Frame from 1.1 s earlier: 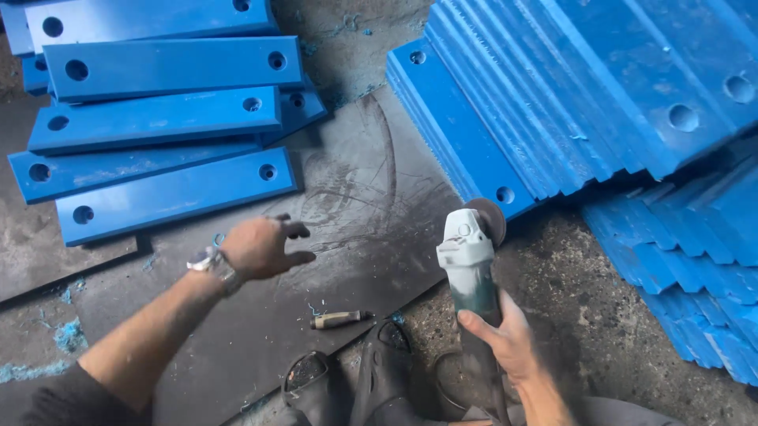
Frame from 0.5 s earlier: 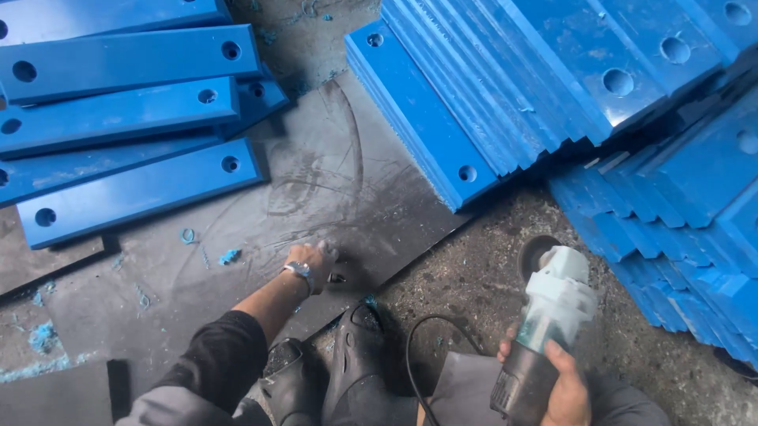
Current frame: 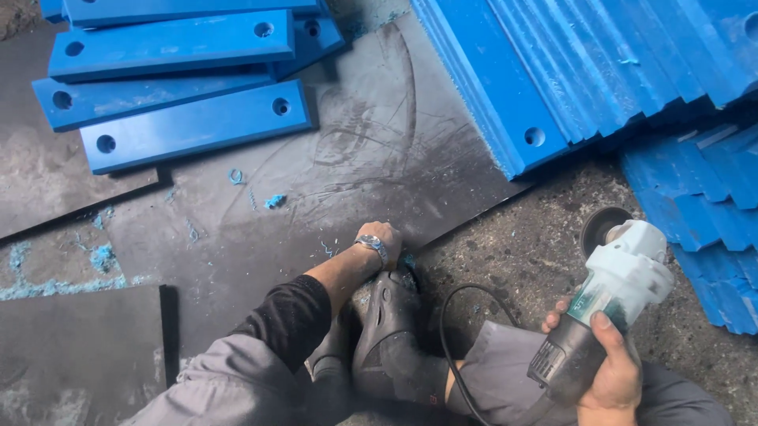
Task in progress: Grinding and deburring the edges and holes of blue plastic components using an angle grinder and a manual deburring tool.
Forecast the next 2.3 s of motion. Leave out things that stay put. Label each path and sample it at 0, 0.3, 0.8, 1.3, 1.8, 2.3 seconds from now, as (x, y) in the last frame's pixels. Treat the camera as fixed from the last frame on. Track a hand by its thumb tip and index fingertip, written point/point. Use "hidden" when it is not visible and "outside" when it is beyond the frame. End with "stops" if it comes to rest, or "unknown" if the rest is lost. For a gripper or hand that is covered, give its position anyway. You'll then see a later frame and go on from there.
white and green angle grinder: (604, 305) (606, 300) (612, 294) (605, 295) (599, 296) (588, 288)
blue plastic plate with two holes: (486, 69) (486, 69) (486, 69) (473, 68) (429, 88) (324, 200)
manual deburring tool: (372, 241) (371, 247) (370, 258) stops
left hand: (395, 253)/(394, 241) (386, 251)/(382, 238) (511, 198)/(546, 158) (514, 164)/(453, 127) (414, 156)/(416, 153) (299, 235)/(274, 224)
right hand: (602, 317)/(580, 289) (602, 312)/(582, 287) (609, 302)/(590, 283) (601, 298)/(589, 282) (598, 303)/(580, 288) (582, 302)/(571, 286)

